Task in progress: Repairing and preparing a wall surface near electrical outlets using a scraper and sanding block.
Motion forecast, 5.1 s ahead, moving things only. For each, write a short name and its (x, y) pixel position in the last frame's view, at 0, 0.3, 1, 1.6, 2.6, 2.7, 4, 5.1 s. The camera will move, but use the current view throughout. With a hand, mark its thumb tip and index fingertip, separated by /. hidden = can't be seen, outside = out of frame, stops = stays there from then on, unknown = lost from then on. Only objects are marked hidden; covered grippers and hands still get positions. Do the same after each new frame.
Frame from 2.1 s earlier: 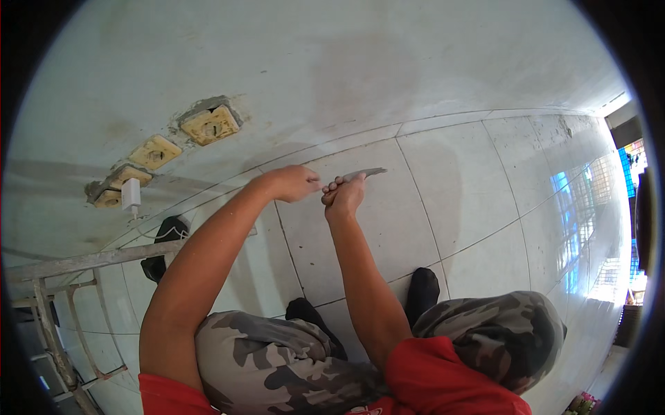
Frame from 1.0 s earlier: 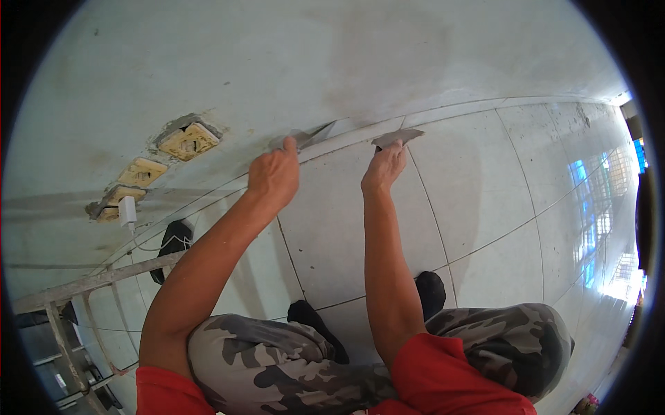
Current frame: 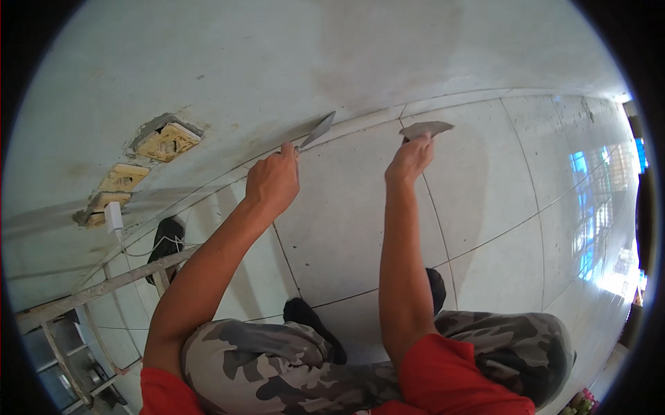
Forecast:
metal scraper with wooden handle: (312, 136) (327, 137) (365, 109) (314, 145) (348, 146) (355, 147) (410, 140) (415, 129)
square grey-pink sandpaper pad: (426, 130) (407, 135) (407, 93) (436, 119) (425, 131) (427, 131) hidden hidden
left hand: (296, 158)/(290, 159) (309, 155)/(301, 156) (340, 130)/(330, 130) (306, 160)/(297, 160) (319, 144)/(312, 162) (327, 147)/(319, 165) (306, 150)/(307, 164) (305, 155)/(307, 165)
right hand: (428, 135)/(412, 131) (413, 138)/(398, 134) (398, 99)/(408, 92) (433, 122)/(427, 116) (433, 136)/(426, 124) (433, 136)/(426, 125) (423, 142)/(405, 139) (431, 132)/(416, 127)

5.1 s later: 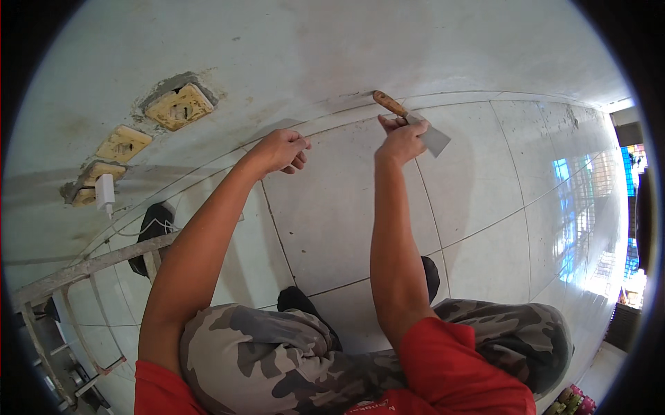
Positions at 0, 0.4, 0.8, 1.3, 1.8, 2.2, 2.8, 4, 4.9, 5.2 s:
metal scraper with wooden handle: (414, 121) (414, 120) (432, 135) (413, 124) (415, 127) (344, 140) (307, 124) (344, 125) (374, 86) (367, 88)
square grey-pink sandpaper pad: hidden hidden hidden hidden hidden hidden (369, 145) (337, 141) (268, 149) (267, 149)
left hand: (307, 140)/(307, 151) (304, 139)/(304, 149) (306, 140)/(306, 150) (302, 140)/(303, 148) (300, 135)/(300, 145) (320, 137)/(318, 140) (297, 134)/(279, 137) (339, 121)/(349, 128) (259, 144)/(264, 142) (258, 144)/(262, 140)
right hand: (428, 125)/(414, 120) (428, 120)/(413, 118) (432, 124)/(418, 121) (426, 126)/(412, 123) (410, 121)/(393, 118) (352, 130)/(332, 142) (389, 141)/(369, 146) (348, 133)/(346, 151) (398, 87)/(384, 86) (392, 84)/(383, 86)

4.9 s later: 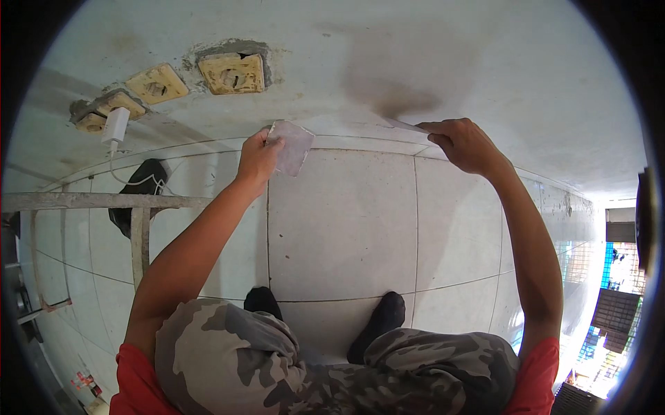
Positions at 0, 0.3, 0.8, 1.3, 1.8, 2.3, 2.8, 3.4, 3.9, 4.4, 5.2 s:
metal scraper with wooden handle: (412, 127) (404, 126) (407, 126) (403, 128) (411, 136) (408, 128) (395, 124) (414, 140) (455, 149) (361, 132) (367, 130)
square grey-pink sandpaper pad: (290, 147) (289, 147) (296, 145) (303, 146) (298, 146) (298, 148) (297, 149) (292, 150) (321, 161) (285, 161) (284, 161)
left hand: (283, 139)/(288, 139) (282, 138)/(287, 137) (288, 138)/(293, 138) (294, 139)/(297, 139) (291, 139)/(295, 139) (291, 142)/(295, 141) (291, 142)/(294, 142) (291, 143)/(294, 143) (318, 153)/(319, 156) (284, 159)/(287, 162) (283, 158)/(287, 157)
right hand: (433, 136)/(421, 130) (428, 131)/(418, 129) (427, 130)/(415, 126) (428, 133)/(418, 129) (434, 142)/(424, 139) (430, 131)/(420, 128) (428, 132)/(425, 137) (432, 168)/(424, 145) (433, 160)/(454, 135) (332, 148)/(361, 139) (341, 139)/(371, 133)

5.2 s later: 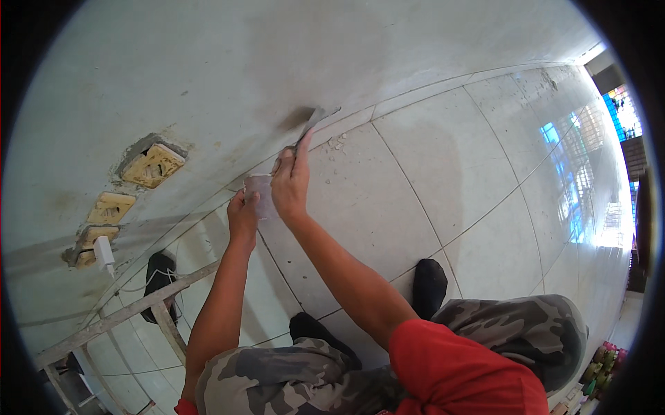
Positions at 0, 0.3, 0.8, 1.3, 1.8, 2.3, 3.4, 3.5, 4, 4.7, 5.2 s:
metal scraper with wooden handle: (309, 128) (321, 121) (326, 128) (327, 122) (334, 123) (330, 117) (322, 121) (334, 117) (352, 124) (379, 137) (371, 135)
square grey-pink sandpaper pad: (260, 195) (267, 194) (264, 194) (270, 193) (271, 192) (271, 192) (267, 191) (276, 191) (272, 194) (274, 193) (269, 194)
right hand: (291, 150)/(315, 128) (299, 141)/(325, 122) (312, 133)/(335, 118) (312, 146)/(336, 122) (321, 136)/(342, 118) (309, 137)/(333, 116) (310, 138)/(331, 116) (315, 133)/(334, 113) (343, 139)/(357, 123) (385, 144)/(373, 146) (362, 145)/(352, 145)

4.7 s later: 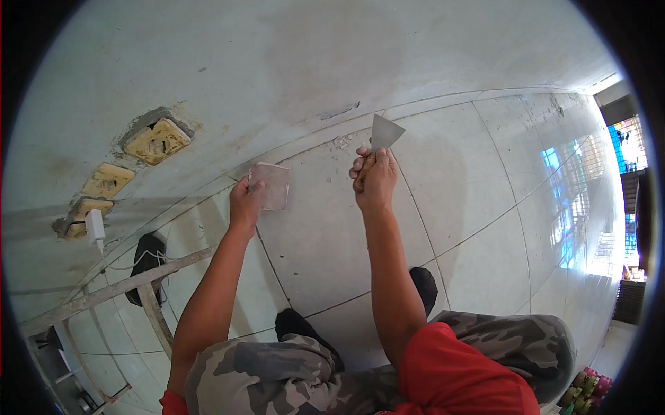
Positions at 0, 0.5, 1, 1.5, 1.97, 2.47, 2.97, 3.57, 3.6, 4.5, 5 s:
metal scraper with wooden handle: (381, 141) (374, 138) (363, 134) (384, 131) (362, 107) (324, 125) (342, 116) (336, 116) (340, 113) (392, 120) (318, 140)
right hand: (386, 148)/(374, 149) (364, 147)/(354, 145) (368, 143)/(358, 145) (371, 143)/(362, 141) (339, 125)/(366, 109) (313, 142)/(339, 121) (327, 136)/(353, 115) (322, 131)/(349, 111) (323, 130)/(350, 112) (385, 124)/(375, 136) (325, 158)/(315, 160)

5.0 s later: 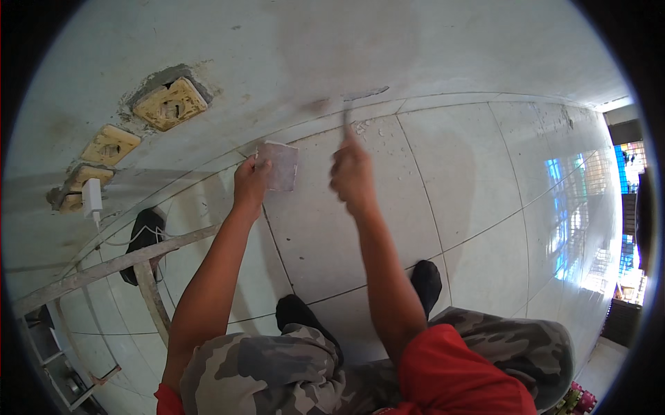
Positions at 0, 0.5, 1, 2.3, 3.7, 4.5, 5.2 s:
metal scraper with wooden handle: (346, 122) (307, 151) (383, 100) (374, 98) (382, 96) (371, 94) (367, 99)
right hand: (351, 142)/(341, 143) (311, 158)/(305, 149) (396, 104)/(398, 107) (393, 103)/(394, 106) (394, 98)/(395, 95) (389, 100)/(386, 99) (383, 105)/(385, 105)

